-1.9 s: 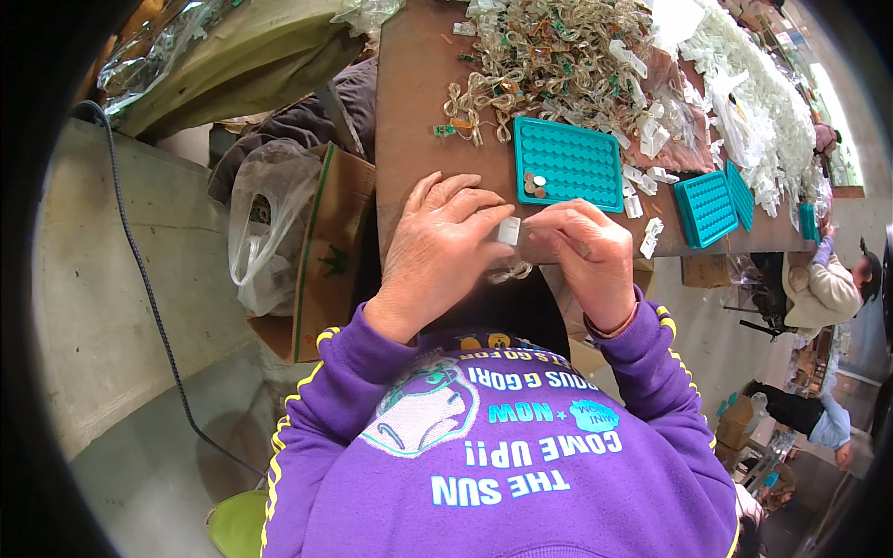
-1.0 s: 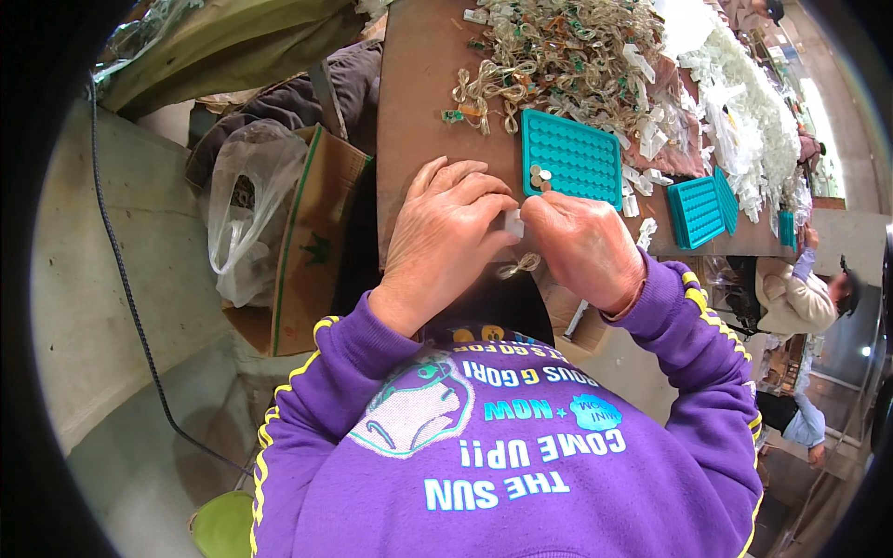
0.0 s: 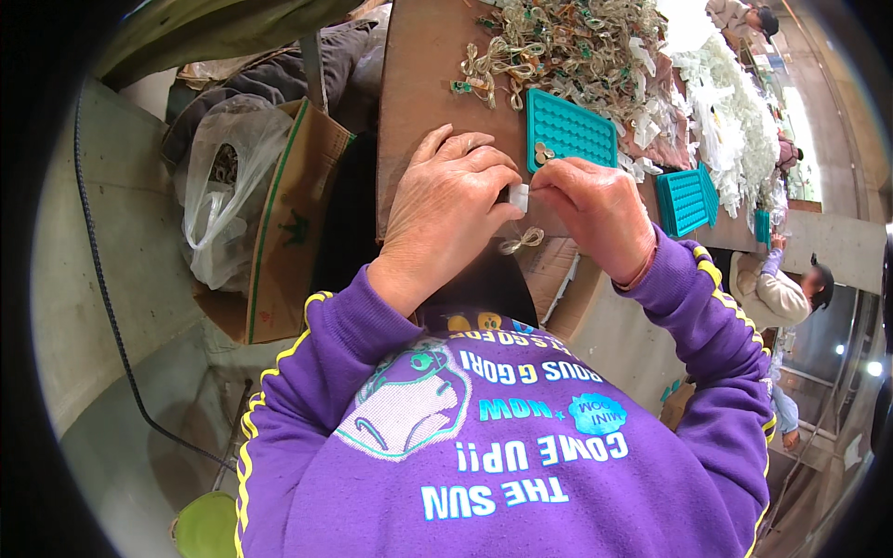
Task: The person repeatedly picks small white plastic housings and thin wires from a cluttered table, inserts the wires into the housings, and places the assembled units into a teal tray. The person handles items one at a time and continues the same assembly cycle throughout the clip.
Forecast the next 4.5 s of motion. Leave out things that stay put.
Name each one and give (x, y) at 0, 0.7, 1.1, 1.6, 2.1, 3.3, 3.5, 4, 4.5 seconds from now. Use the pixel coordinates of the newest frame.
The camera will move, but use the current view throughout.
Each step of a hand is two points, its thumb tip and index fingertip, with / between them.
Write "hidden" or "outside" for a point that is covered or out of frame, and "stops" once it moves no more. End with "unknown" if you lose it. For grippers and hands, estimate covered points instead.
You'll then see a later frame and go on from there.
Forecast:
white plastic housing with coiled wire: (518, 198) (517, 199) (518, 198) (520, 197) (519, 198) (505, 196) (510, 187) (530, 167) (540, 163)
thin orange pick tool: (534, 191) hidden hidden (537, 193) hidden (569, 204) stops
left hand: (512, 207)/(509, 182) (511, 207)/(508, 183) (508, 207)/(508, 180) (511, 209)/(508, 184) (508, 210)/(507, 183) (496, 209)/(501, 180) (508, 205)/(509, 175) (533, 183)/(528, 151) (528, 162)/(536, 144)
right hand: (541, 193)/(541, 184) (535, 205)/(538, 192) (531, 211)/(526, 190) (544, 196)/(547, 191) (540, 199)/(541, 194) (574, 210)/(575, 201) (577, 216)/(582, 203) (588, 150)/(589, 151) (587, 166)/(588, 161)

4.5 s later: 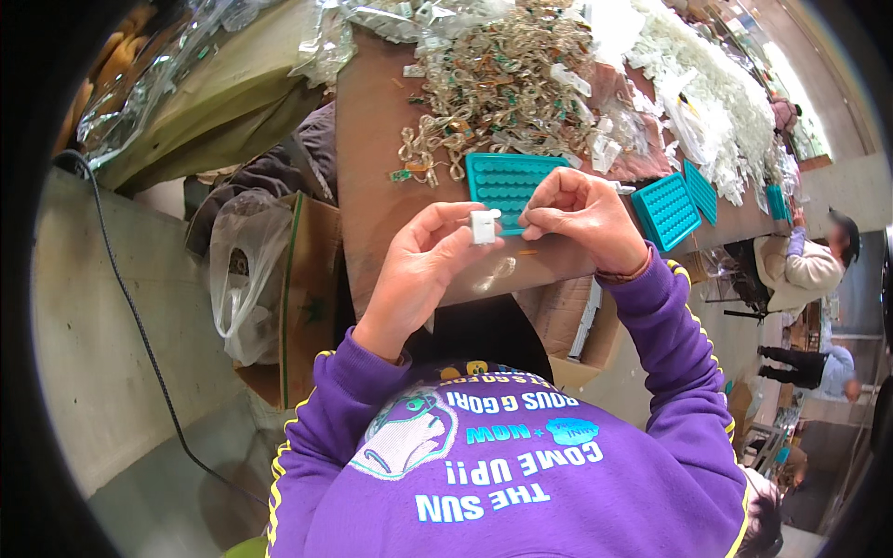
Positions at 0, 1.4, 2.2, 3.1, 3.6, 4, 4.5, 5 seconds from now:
white hinged plastic housing: (571, 80) (571, 80) (571, 80) (571, 80) (571, 80) (571, 80) (576, 62) (502, 82)
left hand: (467, 232)/(479, 209) (467, 233)/(482, 216) (463, 232)/(481, 219) (457, 229)/(475, 218) (464, 242)/(479, 232) (496, 70)/(510, 28) (556, 68)/(568, 49) (494, 94)/(498, 73)
right hand: (532, 216)/(534, 209) (503, 235)/(507, 221) (497, 233)/(495, 227) (499, 234)/(498, 230) (498, 247)/(498, 237) (516, 252)/(526, 234) (549, 259)/(553, 254) (620, 142)/(616, 129)

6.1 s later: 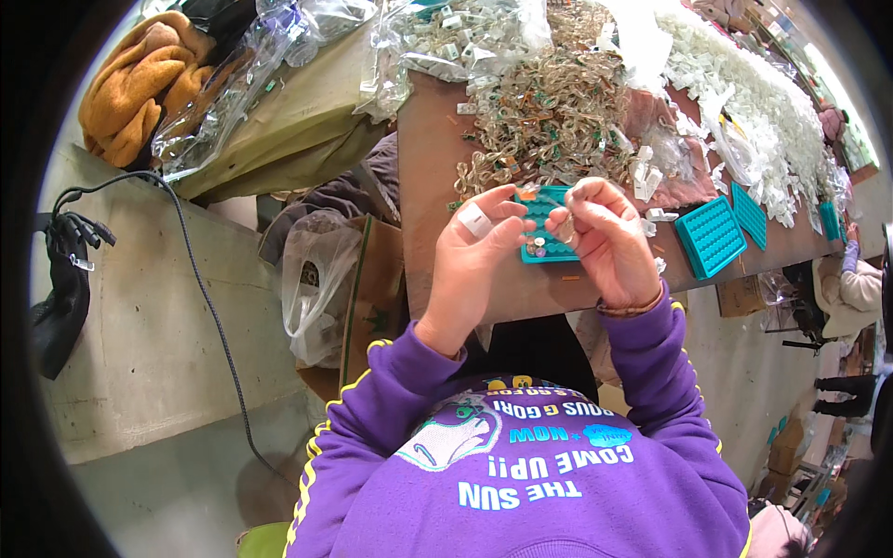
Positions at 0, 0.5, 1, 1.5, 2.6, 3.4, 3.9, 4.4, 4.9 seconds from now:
white hinged plastic housing: (476, 220) (441, 233) (460, 249) (486, 238) (513, 252) (494, 247) (491, 242) (490, 228) (490, 224)
coiled wire with small circuit board: (555, 206) (532, 250) (512, 228) (536, 265) (524, 326) (507, 305) (502, 301) (494, 294) (495, 293)
left hand: (510, 215)/(507, 190) (479, 215)/(487, 201) (501, 232)/(503, 221) (497, 252)/(505, 224) (510, 282)/(501, 267) (482, 258)/(486, 257) (478, 256)/(489, 254) (464, 235)/(483, 227) (465, 231)/(487, 223)
right hand: (583, 202)/(574, 193) (552, 234)/(548, 223) (524, 243)/(525, 231) (541, 242)/(533, 238) (521, 277)/(521, 278) (509, 288)/(512, 287) (506, 293)/(503, 289) (549, 237)/(550, 224) (545, 242)/(555, 235)

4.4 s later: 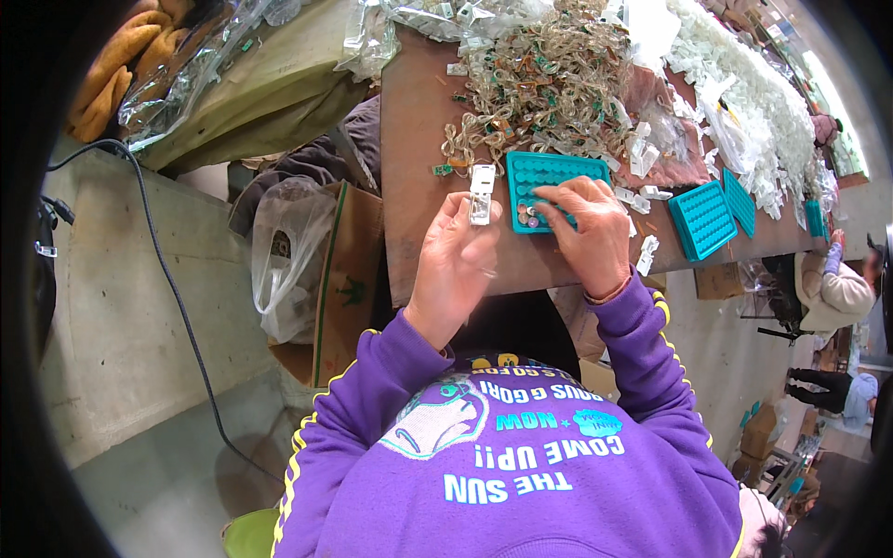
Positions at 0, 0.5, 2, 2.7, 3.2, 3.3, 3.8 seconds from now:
white hinged plastic housing: (481, 194) (480, 189) (504, 188) (511, 195) (497, 188) (497, 187) (505, 191)
coiled wire with small circuit board: (483, 265) (483, 265) (498, 253) stops
pair of button batteries: (527, 209) (528, 210) (506, 198) (510, 203) hidden hidden hidden
button battery: (523, 219) (523, 219) (523, 219) (523, 219) (523, 219) (523, 219) (533, 196)
left hand: (451, 201)/(473, 193) (452, 197)/(477, 189) (487, 202)/(490, 196) (491, 203)/(495, 198) (474, 196)/(484, 190) (473, 196)/(484, 189) (481, 201)/(488, 193)
right hand: (542, 207)/(544, 193) (536, 212)/(547, 205) (516, 204)/(517, 193) (524, 203)/(523, 193) (540, 195)/(540, 169) (532, 207)/(533, 188) (537, 203)/(546, 196)

